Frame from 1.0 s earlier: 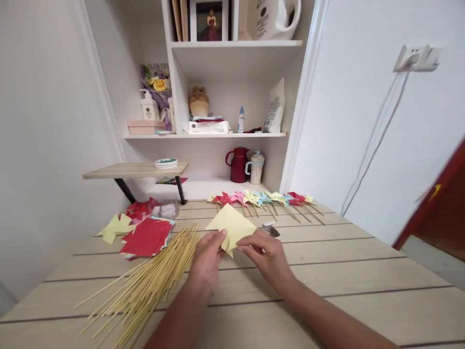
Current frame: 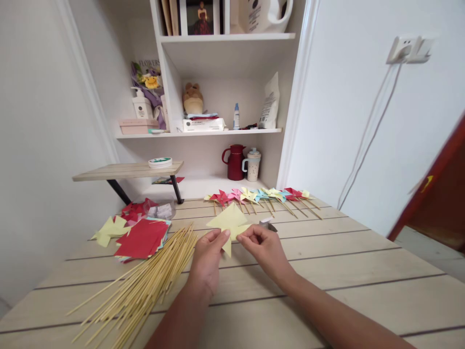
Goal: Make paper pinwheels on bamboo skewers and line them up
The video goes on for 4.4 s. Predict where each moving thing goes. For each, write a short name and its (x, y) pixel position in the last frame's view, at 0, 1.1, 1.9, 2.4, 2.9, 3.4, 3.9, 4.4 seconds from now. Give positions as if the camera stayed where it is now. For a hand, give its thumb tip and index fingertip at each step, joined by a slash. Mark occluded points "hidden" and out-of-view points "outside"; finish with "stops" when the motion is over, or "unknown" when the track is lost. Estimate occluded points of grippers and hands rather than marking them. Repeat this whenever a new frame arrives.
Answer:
yellow paper pinwheel: (230, 225) (224, 225) (232, 224) (231, 223) (238, 236) (247, 225) (248, 228) (240, 234)
left hand: (232, 231)/(229, 231) (221, 226)/(222, 225) (234, 231)/(231, 231) (230, 228)/(230, 230) (235, 234)/(237, 236) (213, 219)/(210, 209) (244, 235)/(241, 230) (238, 233)/(237, 236)
right hand: (240, 236)/(246, 246) (237, 245)/(229, 241) (236, 234)/(243, 243) (241, 231)/(242, 223) (243, 232)/(241, 227) (247, 226)/(245, 228) (246, 229)/(244, 230) (242, 232)/(240, 235)

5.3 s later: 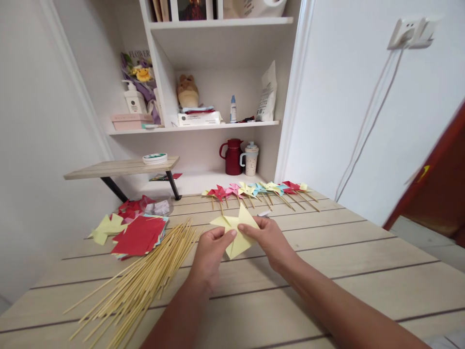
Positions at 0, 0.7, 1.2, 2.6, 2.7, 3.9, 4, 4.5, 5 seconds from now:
yellow paper pinwheel: (237, 230) (214, 221) (220, 223) (229, 225) (229, 224) (230, 225) (232, 227) (235, 233) (246, 218)
left hand: (238, 231)/(239, 232) (212, 221)/(211, 220) (219, 223)/(219, 220) (229, 226)/(226, 228) (230, 226)/(227, 228) (227, 227)/(228, 233) (229, 228)/(232, 234) (233, 231)/(238, 234) (225, 218)/(214, 208)
right hand: (238, 225)/(238, 229) (238, 238)/(229, 225) (233, 241)/(225, 242) (235, 228)/(238, 238) (234, 229)/(238, 237) (239, 225)/(238, 210) (238, 226)/(238, 211) (240, 227)/(240, 231) (246, 216)/(248, 220)

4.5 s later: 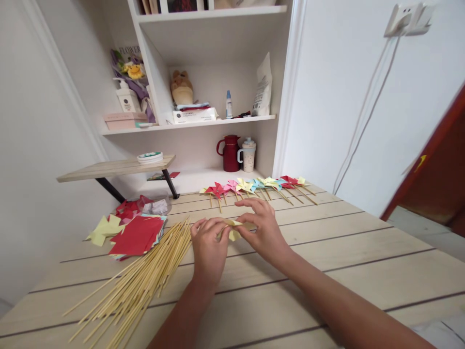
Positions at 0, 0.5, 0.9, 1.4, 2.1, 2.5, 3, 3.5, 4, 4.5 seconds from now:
yellow paper pinwheel: (232, 230) (243, 214) (239, 219) (236, 221) (218, 220) (215, 220) (216, 218) (224, 218) (227, 219) (229, 219)
left hand: (230, 228)/(236, 231) (222, 215)/(211, 206) (234, 224)/(232, 222) (235, 224)/(236, 224) (217, 217)/(216, 220) (212, 217)/(212, 220) (215, 218)/(216, 219) (221, 219)/(220, 221) (226, 221)/(226, 225) (228, 221)/(228, 225)
right hand: (237, 224)/(237, 228) (243, 212)/(245, 216) (240, 217)/(244, 222) (236, 222)/(240, 227) (245, 213)/(243, 202) (237, 230)/(229, 224) (229, 236)/(224, 237) (232, 226)/(232, 231) (234, 224)/(236, 230) (235, 223)/(236, 229)

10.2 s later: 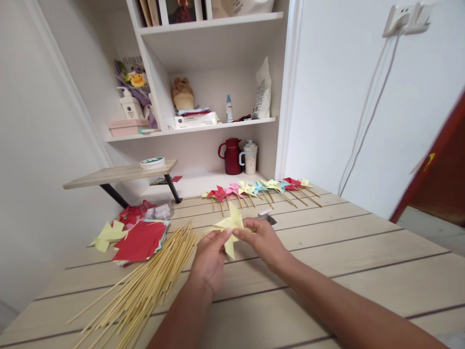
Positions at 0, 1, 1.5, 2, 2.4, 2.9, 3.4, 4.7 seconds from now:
yellow paper pinwheel: (232, 227) (244, 248) (242, 244) (224, 233) (227, 217) (223, 218) stops
left hand: (234, 230)/(233, 231) (245, 248)/(242, 248) (243, 244)/(241, 248) (225, 234)/(219, 235) (227, 217)/(223, 218) (223, 221)/(221, 221) stops
right hand: (235, 230)/(237, 237) (246, 247)/(254, 252) (244, 244)/(248, 248) (278, 192)/(273, 196) (278, 206)/(278, 213) (270, 218)/(267, 220) (269, 221)/(267, 223) (264, 219)/(266, 219)

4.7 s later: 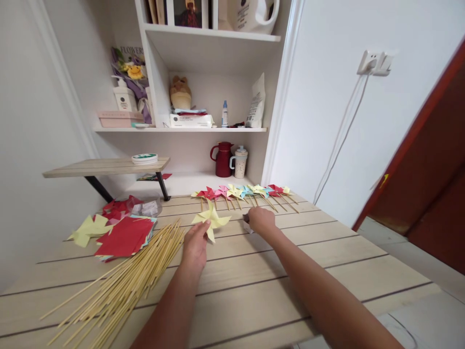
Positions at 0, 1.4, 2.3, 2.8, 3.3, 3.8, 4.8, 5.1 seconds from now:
yellow paper pinwheel: (211, 219) (213, 222) (210, 220) (223, 219) (225, 221) (220, 221) (224, 224) (223, 224)
left hand: (212, 221)/(209, 221) (212, 223)/(211, 221) (212, 221)/(210, 223) (224, 224)/(223, 228) (226, 225)/(224, 227) (220, 222)/(215, 223) (224, 226)/(220, 227) (224, 226)/(221, 226)
right hand: (249, 221)/(250, 221) (244, 242)/(249, 246) (223, 225)/(225, 206) (225, 224)/(225, 223) (228, 222)/(233, 227) (253, 242)/(249, 239) (248, 253)/(253, 251) (247, 248)/(251, 249)

